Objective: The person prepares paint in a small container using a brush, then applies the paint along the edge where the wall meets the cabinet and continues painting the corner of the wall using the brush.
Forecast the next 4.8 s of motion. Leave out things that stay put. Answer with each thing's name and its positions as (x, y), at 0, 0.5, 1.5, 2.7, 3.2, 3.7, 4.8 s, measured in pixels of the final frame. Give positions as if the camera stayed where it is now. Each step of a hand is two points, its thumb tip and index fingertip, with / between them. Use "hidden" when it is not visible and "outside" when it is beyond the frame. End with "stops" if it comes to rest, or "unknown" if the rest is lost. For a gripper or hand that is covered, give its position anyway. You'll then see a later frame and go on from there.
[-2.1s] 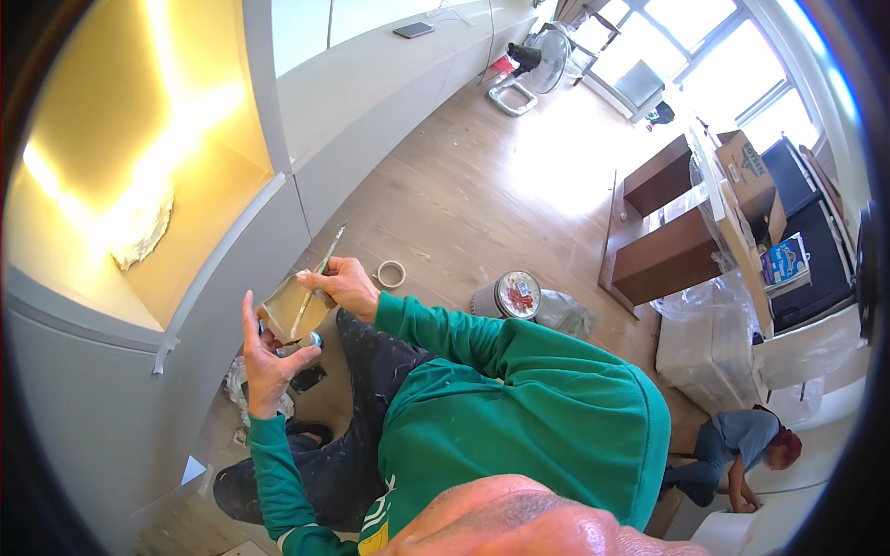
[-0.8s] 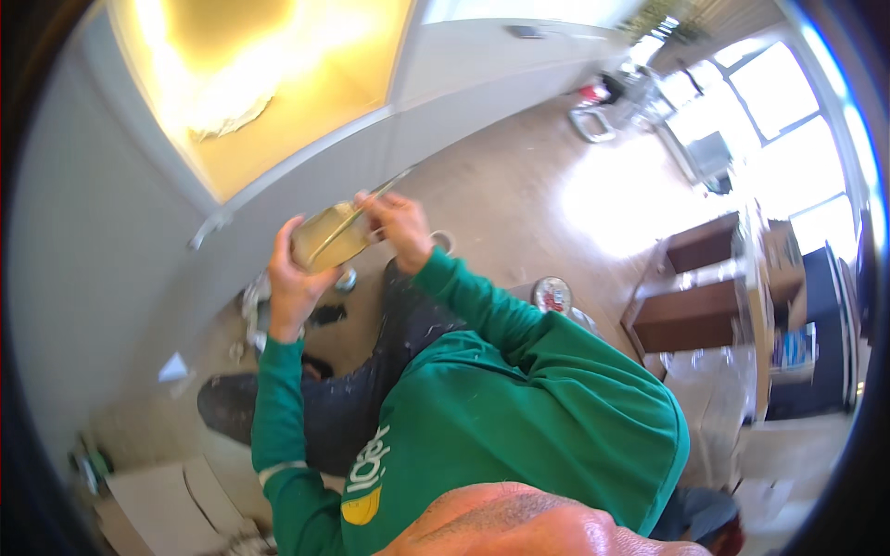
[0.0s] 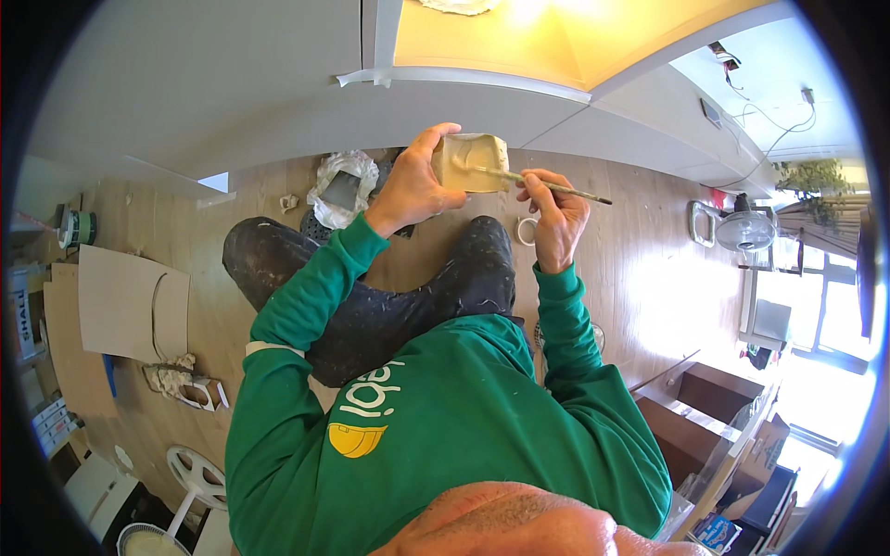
small square paint container: (471, 163) (471, 164) (419, 154) (202, 258) (242, 247) (280, 210) (325, 197)
thin paintbrush: (535, 183) (541, 174) (476, 173) (243, 200) (312, 212) (364, 206) (391, 197)
left hand: (463, 194)/(457, 131) (464, 197)/(458, 131) (421, 191)/(384, 126) (245, 278)/(178, 260) (277, 274)/(207, 237) (307, 241)/(240, 200) (344, 231)/(289, 174)
right hand: (539, 176)/(531, 172) (530, 174)/(527, 168) (468, 171)/(458, 162) (229, 204)/(230, 195) (308, 216)/(297, 208) (353, 203)/(349, 190) (388, 196)/(378, 190)

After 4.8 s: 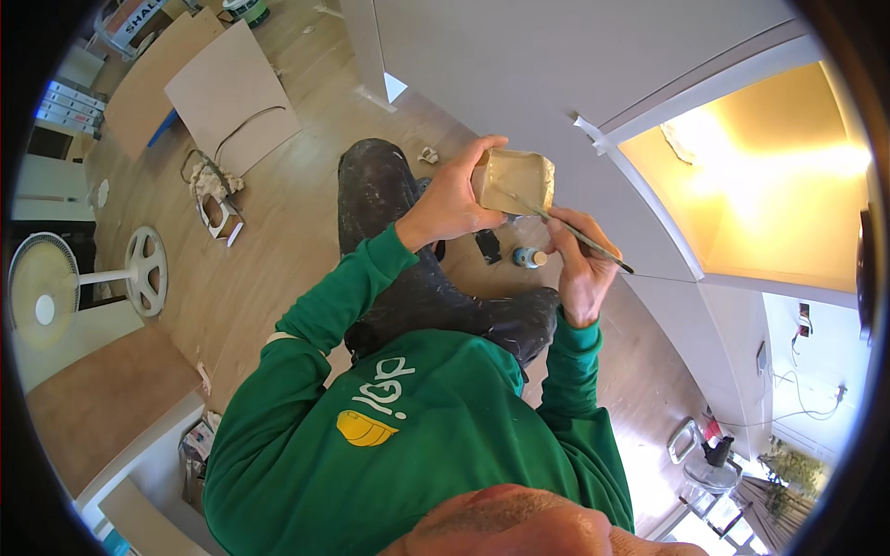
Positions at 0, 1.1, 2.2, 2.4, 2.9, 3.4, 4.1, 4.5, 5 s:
small square paint container: (515, 182) (514, 187) (512, 207) (517, 215) (559, 236) (574, 249) (583, 232) stops
thin paintbrush: (565, 227) (574, 242) (573, 256) (574, 272) (609, 291) (608, 307) (613, 306) (623, 307) (619, 312)
left hand: (504, 216)/(506, 143) (500, 220)/(506, 152) (504, 237)/(501, 167) (502, 245)/(513, 177) (539, 266)/(561, 196) (552, 275)/(582, 214) (563, 259)/(585, 200) stops
right hand: (564, 224)/(560, 214) (574, 238)/(573, 225) (572, 251)/(572, 239) (567, 262)/(569, 250) (601, 285)/(603, 275) (609, 297)/(608, 288) (612, 301)/(618, 295) (610, 293)/(616, 285) (615, 299)/(621, 293)

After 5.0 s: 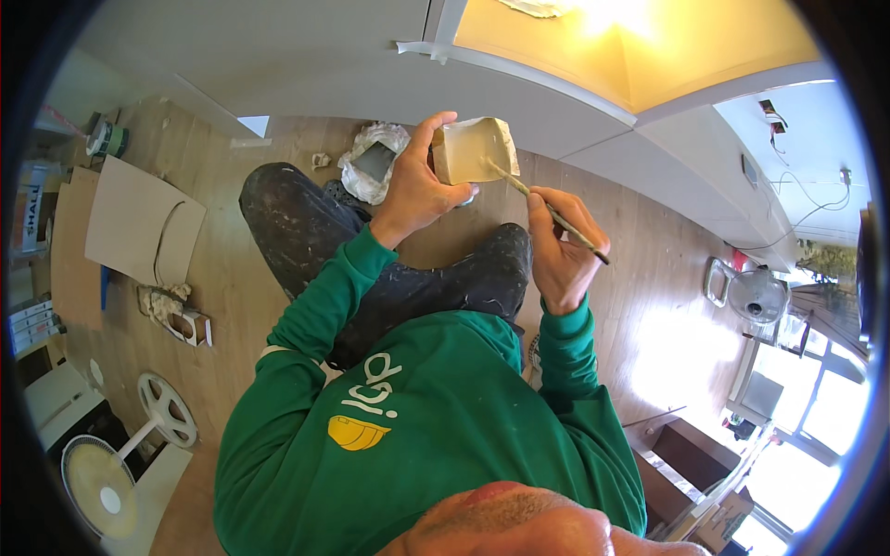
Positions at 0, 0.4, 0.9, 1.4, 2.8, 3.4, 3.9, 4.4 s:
small square paint container: (474, 152) (480, 149) (481, 152) (480, 135) (468, 125) (393, 116) stops
thin paintbrush: (549, 208) (550, 202) (558, 190) (558, 220) (562, 237) (532, 123) (541, 119) (520, 111)
left hand: (474, 186)/(458, 118) (475, 188)/(465, 115) (470, 192)/(468, 116) (477, 178)/(463, 103) (467, 165)/(447, 92) (396, 150)/(370, 91) (391, 149)/(364, 92) (391, 150)/(363, 93)
right hand: (537, 198)/(541, 188) (542, 209)/(537, 193) (543, 192)/(540, 178) (558, 225)/(557, 210) (567, 249)/(566, 227) (535, 129)/(534, 111) (543, 127)/(543, 111) (524, 116)/(521, 100)

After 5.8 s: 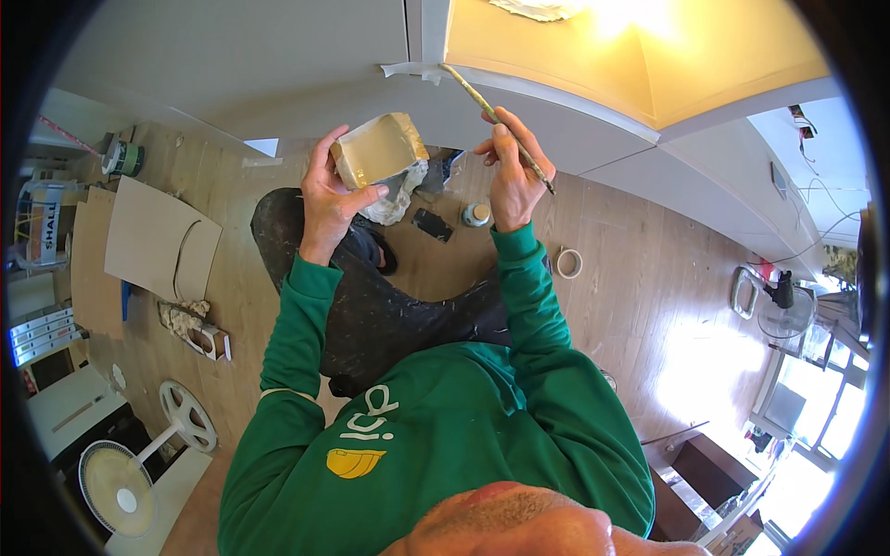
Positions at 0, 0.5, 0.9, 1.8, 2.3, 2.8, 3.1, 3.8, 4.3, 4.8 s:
thin paintbrush: (501, 126) (523, 128) (489, 153) (461, 140) (471, 141) (484, 141) (496, 104) (509, 106) (507, 98) (491, 157)
left hand: (383, 186)/(350, 127) (384, 187)/(350, 126) (381, 187)/(347, 127) (374, 189)/(340, 131) (372, 189)/(338, 131) (373, 190)/(339, 131) (372, 189)/(338, 131) (374, 191)/(340, 132) (381, 190)/(345, 130) (402, 194)/(361, 119)
right hand: (502, 128)/(500, 109) (526, 133)/(524, 115) (493, 165)/(493, 140) (457, 148)/(456, 121) (468, 145)/(467, 122) (481, 145)/(482, 121) (497, 110)/(494, 85) (523, 106)/(509, 86) (525, 110)/(513, 89) (490, 161)/(473, 143)

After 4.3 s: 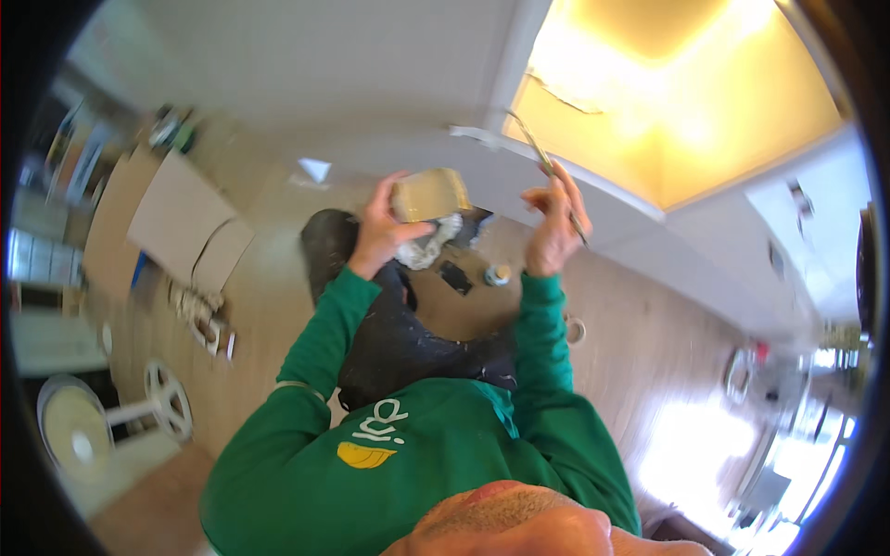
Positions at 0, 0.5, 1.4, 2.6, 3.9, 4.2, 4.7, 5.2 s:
small square paint container: (430, 195) (451, 198) (462, 206) (497, 202) (448, 196) (459, 196) (468, 194) (467, 195)
thin paintbrush: (551, 172) (534, 215) (531, 231) (565, 270) (622, 247) (643, 257) (643, 273) (637, 264)
left hand: (434, 228)/(414, 171) (453, 235)/(432, 165) (456, 248)/(445, 171) (492, 238)/(483, 169) (447, 234)/(423, 168) (457, 233)/(434, 166) (463, 231)/(446, 163) (461, 231)/(446, 164)
right hand: (563, 184)/(556, 166) (533, 218)/(522, 202) (529, 240)/(516, 228) (566, 280)/(558, 259) (627, 263)/(626, 245) (645, 273)/(646, 255) (638, 284)/(647, 267) (633, 277)/(643, 260)

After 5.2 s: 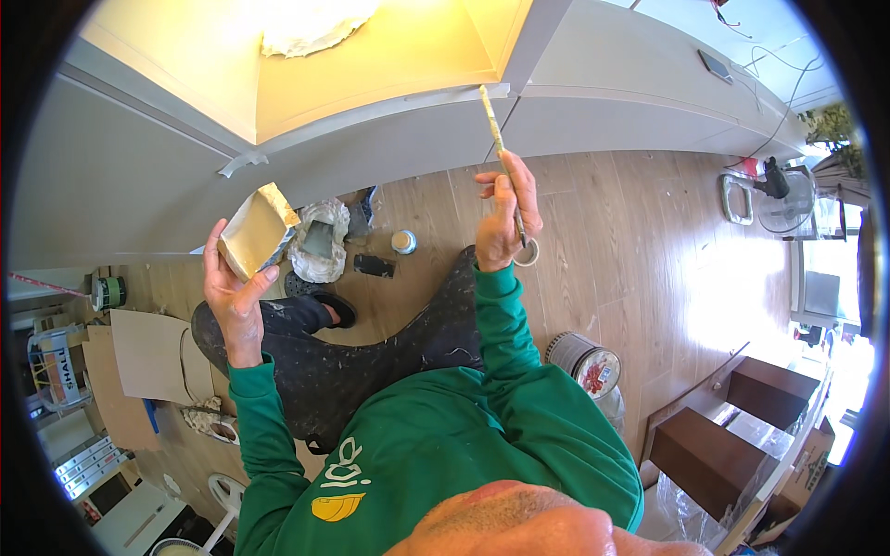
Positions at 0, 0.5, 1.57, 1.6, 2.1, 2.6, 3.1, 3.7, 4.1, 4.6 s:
small square paint container: (257, 231) (257, 233) (341, 185) (341, 183) (356, 196) (369, 198) (382, 197) (392, 192) (390, 179) (378, 180)
thin paintbrush: (503, 163) (491, 164) (454, 283) (451, 285) (435, 258) (453, 248) (482, 259) (495, 280) (484, 298) (496, 313)
left hand: (268, 271)/(225, 218) (269, 273)/(227, 220) (338, 229)/(305, 161) (338, 228)/(304, 160) (351, 242)/(319, 161) (365, 250)/(335, 162) (376, 249)/(348, 160) (383, 244)/(359, 154) (380, 229)/(354, 145) (371, 226)/(345, 149)
right hand: (508, 181)/(508, 153) (491, 179)/(492, 151) (457, 306)/(444, 273) (450, 305)/(437, 272) (437, 270)/(425, 241) (439, 263)/(423, 243) (466, 263)/(451, 245) (487, 291)/(471, 264) (479, 316)/(471, 283) (483, 328)/(477, 295)

